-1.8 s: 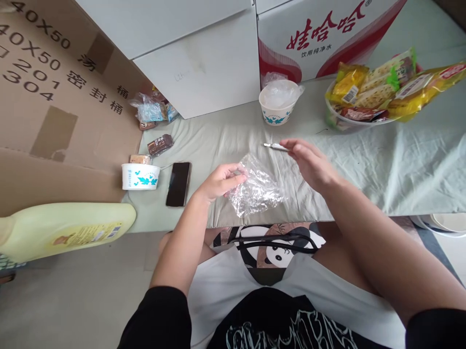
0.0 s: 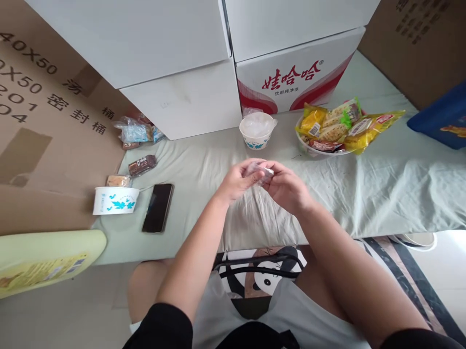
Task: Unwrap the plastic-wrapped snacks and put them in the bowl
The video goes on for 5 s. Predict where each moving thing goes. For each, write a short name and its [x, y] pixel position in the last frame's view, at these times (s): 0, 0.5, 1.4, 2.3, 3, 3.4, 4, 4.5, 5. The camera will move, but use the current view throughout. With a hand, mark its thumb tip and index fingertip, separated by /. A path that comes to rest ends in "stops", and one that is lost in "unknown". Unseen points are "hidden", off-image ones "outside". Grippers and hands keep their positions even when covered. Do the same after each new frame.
clear plastic wrap: [259, 173] [263, 130] hidden hidden hidden hidden hidden hidden hidden
white paper cup with blue leaves: [256, 132] [256, 132] [276, 125] [276, 126] [280, 126] [300, 125] [355, 97] [382, 81] [374, 60]
metal bowl of snack packets: [328, 135] [328, 135] [328, 135] [328, 135] [348, 120] [368, 107] [365, 54] [370, 35] [370, 35]
large yellow snack packet: [370, 130] [370, 130] [370, 130] [348, 139] [352, 126] [370, 108] [365, 46] [366, 32] [366, 32]
left hand: [268, 170]/[263, 161] [265, 135]/[262, 133] [281, 141]/[277, 144] [281, 141]/[277, 145] [281, 142]/[277, 146] [299, 141]/[295, 145] [343, 120]/[343, 123] [353, 88]/[357, 91] [326, 116]/[340, 97]
right hand: [268, 178]/[263, 172] [279, 151]/[277, 153] [343, 165]/[343, 161] [356, 149]/[347, 134] [348, 146]/[352, 124] [365, 128]/[371, 107] [367, 61]/[370, 51] [395, 73]/[400, 63] [361, 92]/[374, 65]

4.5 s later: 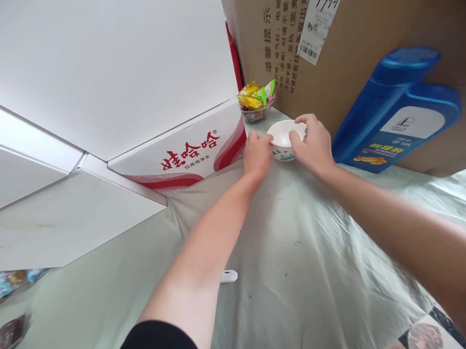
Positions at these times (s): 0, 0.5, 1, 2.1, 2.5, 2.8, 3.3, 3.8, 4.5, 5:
white paper cup with blue leaves: [286, 141] [269, 122] hidden hidden hidden hidden hidden [272, 133] stops
pink translucent plastic bowl: hidden hidden hidden [22, 247] outside outside [96, 264] [240, 220] [243, 214] [243, 214]
white paper cup with blue leaves: outside outside outside outside outside outside outside hidden [147, 271] [147, 271]
white utility knife: [227, 276] [227, 276] [227, 276] [227, 276] [227, 276] [227, 276] [227, 276] [227, 276] [213, 290] [196, 327]
bundle of yellow snack bars: hidden hidden hidden hidden outside [33, 275] [92, 324] [92, 324] [108, 300] [122, 289]
clear plastic wrap: hidden hidden hidden hidden hidden hidden [93, 314] [93, 314] [107, 296] [120, 287]
plastic-wrapped yellow-edged snack: hidden hidden hidden outside [10, 274] [26, 280] [49, 289] stops
left hand: [267, 145]/[273, 144] [254, 182]/[258, 159] outside outside outside outside outside unknown
right hand: [294, 128]/[294, 117] [276, 145]/[275, 119] [141, 279]/[127, 260] [3, 286]/[19, 277] outside outside unknown

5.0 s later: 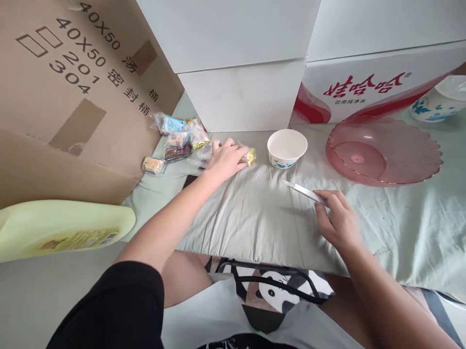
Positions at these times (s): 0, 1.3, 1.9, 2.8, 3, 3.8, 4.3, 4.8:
white utility knife: [307, 193] [305, 185] [308, 192] [271, 191] [264, 190] [305, 192] stops
bundle of yellow snack bars: [242, 156] [271, 204] [257, 187] [248, 178] [247, 176] [260, 202] [255, 198] [258, 198]
clear plastic wrap: [242, 154] [273, 207] [259, 187] [252, 180] [250, 180] [254, 196] [254, 193] [249, 196]
left hand: [244, 164]/[248, 155] [268, 218]/[256, 173] [256, 192]/[261, 187] [252, 191]/[255, 194] [250, 189]/[251, 191] [232, 178]/[231, 184] [244, 185]/[242, 183] [236, 180]/[235, 188]
right hand: [318, 202]/[313, 195] [281, 197]/[286, 193] [285, 201]/[290, 202] [270, 196]/[267, 197] [264, 198]/[261, 203] [279, 201]/[273, 194] [275, 206]/[260, 200] [269, 205]/[258, 204]

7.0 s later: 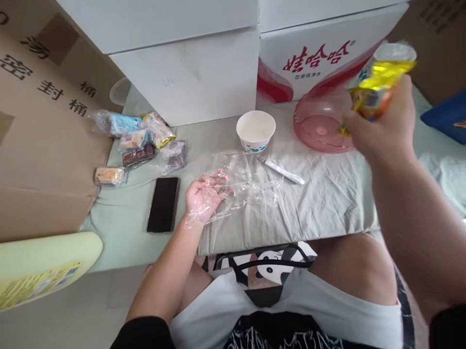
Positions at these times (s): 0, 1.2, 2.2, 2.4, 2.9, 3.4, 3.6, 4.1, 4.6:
bundle of yellow snack bars: [377, 89] [328, 131] stops
clear plastic wrap: [234, 184] [247, 186] [251, 190] [255, 187] [250, 188] [254, 213] [253, 224] [249, 209] [247, 196]
left hand: [208, 183]/[207, 189] [217, 214]/[226, 214] [209, 179]/[208, 184] [218, 188]/[214, 178] [213, 191]/[207, 174] [216, 196]/[219, 183] [224, 205]/[228, 192] [231, 194]/[235, 182] [227, 194]/[230, 199]
right hand: [338, 119]/[348, 103] [280, 204]/[279, 194] [292, 188]/[292, 176] [293, 184]/[292, 175] [293, 188]/[284, 180] [282, 228]/[280, 218] [272, 218]/[269, 190] [248, 193]/[254, 194] [263, 193]/[261, 199]

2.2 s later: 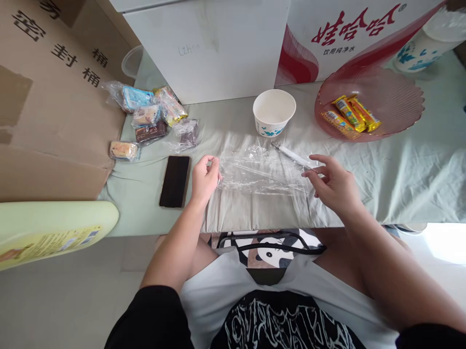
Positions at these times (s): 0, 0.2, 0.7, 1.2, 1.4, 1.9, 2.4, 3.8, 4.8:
clear plastic wrap: [262, 172] [266, 169] [261, 170] [263, 195] [262, 204] [259, 190] [259, 176] [253, 177] [257, 190]
left hand: [219, 158]/[218, 163] [229, 167]/[225, 157] [223, 170]/[217, 153] [225, 175]/[229, 163] [234, 185]/[238, 172] [243, 172]/[246, 162] [239, 173]/[241, 178] [247, 171]/[247, 173] [236, 177]/[237, 170]
right hand: [306, 172]/[306, 161] [307, 168]/[307, 159] [306, 173]/[297, 164] [291, 211]/[289, 202] [283, 199]/[282, 173] [260, 174]/[265, 176] [275, 175]/[273, 181] [261, 181]/[264, 179] [263, 193]/[272, 195]

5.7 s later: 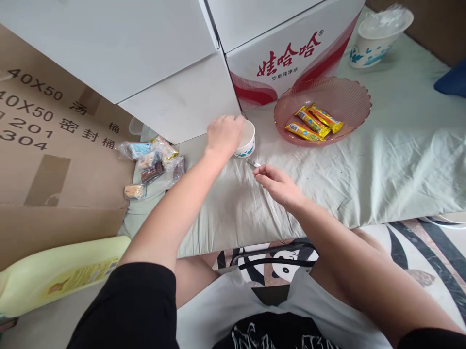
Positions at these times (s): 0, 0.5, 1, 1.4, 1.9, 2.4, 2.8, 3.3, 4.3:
white utility knife: [256, 166] [256, 166] [256, 166] [256, 166] [256, 166] [256, 166] [256, 166] [235, 191] [267, 172]
clear plastic wrap: [236, 163] [247, 137] [244, 140] stops
plastic-wrapped dark brown snack: [177, 168] [178, 169] [179, 170] [200, 179] [233, 185] [234, 198] [232, 192] [224, 187] [236, 193]
left hand: [237, 133]/[237, 132] [242, 142]/[255, 139] [184, 173]/[177, 161] [195, 191]/[202, 182] [231, 191]/[225, 174] [233, 209]/[219, 180] [227, 199]/[231, 191] [219, 189]/[208, 177] [216, 192]/[216, 189]
right hand: [254, 177]/[253, 177] [255, 178]/[254, 178] [256, 183]/[254, 182] [250, 189]/[249, 188] [243, 202]/[237, 195] [235, 206]/[228, 192] [244, 194]/[237, 186] [247, 196]/[246, 192] [252, 198]/[242, 191]

